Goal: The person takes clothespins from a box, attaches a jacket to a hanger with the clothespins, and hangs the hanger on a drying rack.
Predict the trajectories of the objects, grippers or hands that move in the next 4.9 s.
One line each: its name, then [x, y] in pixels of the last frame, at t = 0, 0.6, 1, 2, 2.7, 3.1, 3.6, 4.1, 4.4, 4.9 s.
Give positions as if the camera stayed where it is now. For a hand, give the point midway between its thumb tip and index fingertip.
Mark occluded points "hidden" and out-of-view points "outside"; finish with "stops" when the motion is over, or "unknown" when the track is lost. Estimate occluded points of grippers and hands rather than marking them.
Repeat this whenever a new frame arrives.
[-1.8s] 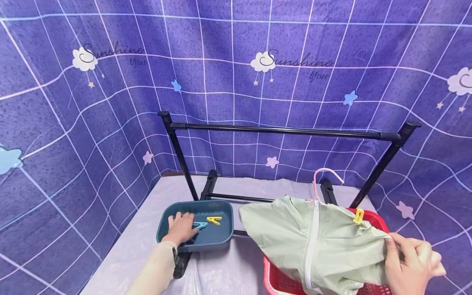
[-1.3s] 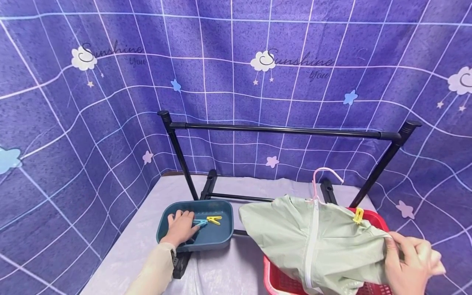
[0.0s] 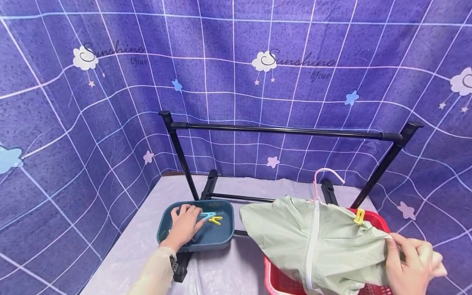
light blue clothespin: [207, 215] [214, 214] [219, 212] [226, 211] [228, 210] [228, 211] [232, 211] [236, 212] stops
left hand: [199, 216] [204, 215] [210, 213] [217, 211] [219, 212] [219, 212] [222, 213] [226, 213] stops

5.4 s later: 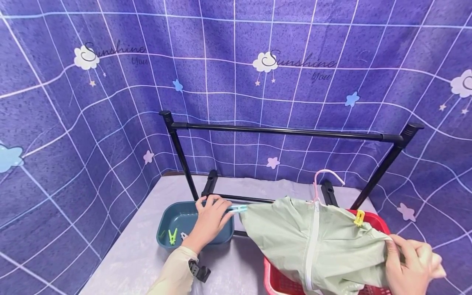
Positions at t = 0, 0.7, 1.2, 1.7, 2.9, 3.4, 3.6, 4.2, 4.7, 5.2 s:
light blue clothespin: [239, 208] [240, 205] [241, 204] [243, 205] [248, 207] [250, 208] [251, 208] [252, 208] [256, 208] [260, 207]
left hand: [228, 209] [229, 205] [230, 203] [232, 204] [236, 205] [239, 205] [240, 205] [243, 205] [246, 206] [250, 206]

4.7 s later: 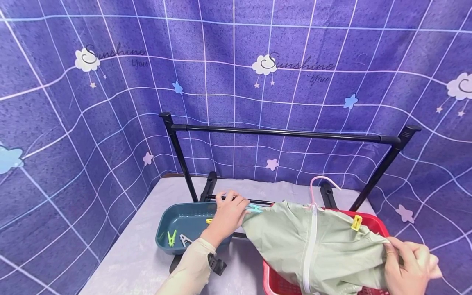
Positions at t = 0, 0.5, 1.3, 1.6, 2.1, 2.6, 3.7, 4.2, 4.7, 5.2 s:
pink clothes hanger: [312, 192] [312, 192] [312, 191] [312, 191] [317, 189] [320, 188] [320, 188] [320, 188] stops
left hand: [245, 207] [249, 207] [252, 206] [252, 205] [249, 203] [253, 208] [256, 218] [254, 222] stops

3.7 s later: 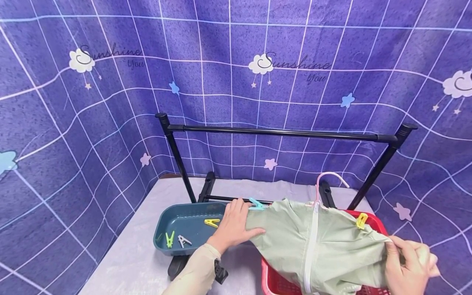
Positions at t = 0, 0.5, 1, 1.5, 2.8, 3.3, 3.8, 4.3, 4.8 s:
light green and white jacket: [319, 245] [318, 245] [319, 245] [317, 244] [316, 241] [314, 238] [314, 236] stops
pink clothes hanger: [318, 188] [318, 187] [320, 186] [320, 184] [315, 176] [311, 172] [306, 171] [304, 172] [300, 171]
yellow clothespin: [361, 220] [361, 221] [363, 221] [362, 220] [356, 209] [351, 201] [344, 195] [341, 193] [337, 189]
right hand: [386, 238] [385, 240] [387, 239] [384, 241] [388, 235] [388, 234] [390, 234] [382, 231] [374, 229]

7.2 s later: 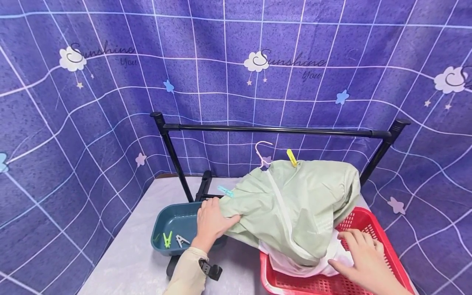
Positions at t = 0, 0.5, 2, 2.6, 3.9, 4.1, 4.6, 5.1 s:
light blue clothespin: [226, 191] [222, 191] [213, 191] [212, 192] [209, 193] stops
light green and white jacket: [294, 212] [288, 209] [278, 206] [277, 206] [274, 206] stops
pink clothes hanger: [260, 156] [254, 154] [244, 155] [242, 154] [239, 155] stops
yellow clothespin: [292, 158] [286, 154] [274, 153] [271, 153] [268, 154] stops
left hand: [225, 211] [222, 210] [214, 208] [213, 209] stops
right hand: [328, 249] [319, 253] [314, 254] [311, 256] stops

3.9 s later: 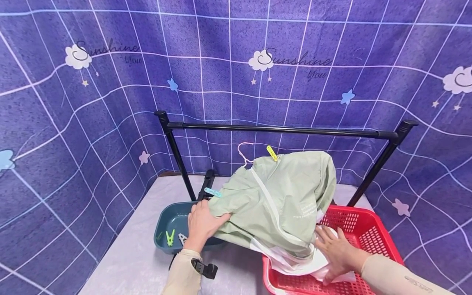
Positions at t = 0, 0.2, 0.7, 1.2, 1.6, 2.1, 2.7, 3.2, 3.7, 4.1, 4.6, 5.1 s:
light blue clothespin: [212, 193] [213, 193] [212, 192] [212, 194] [212, 195] [212, 195] [212, 194] [211, 194] [207, 195] [203, 195] [197, 195] [190, 200]
light green and white jacket: [277, 206] [277, 206] [276, 205] [275, 205] [275, 205] [275, 205] [275, 205] [274, 204] [270, 203] [267, 201] [261, 198] [256, 200]
pink clothes hanger: [243, 155] [242, 155] [241, 155] [241, 155] [240, 156] [240, 156] [239, 156] [239, 156] [235, 156] [230, 155] [225, 151] [217, 152]
yellow clothespin: [272, 153] [272, 154] [271, 154] [270, 154] [270, 155] [270, 155] [269, 155] [268, 155] [264, 154] [261, 153] [257, 148] [251, 148]
left hand: [214, 209] [214, 209] [214, 209] [214, 210] [213, 212] [213, 212] [213, 211] [212, 212] [208, 214] [204, 212] [200, 213] [192, 219]
right hand: [312, 262] [313, 261] [311, 260] [312, 260] [311, 262] [315, 266] [320, 257] [320, 247] [322, 234] [318, 227] [313, 220] [307, 218]

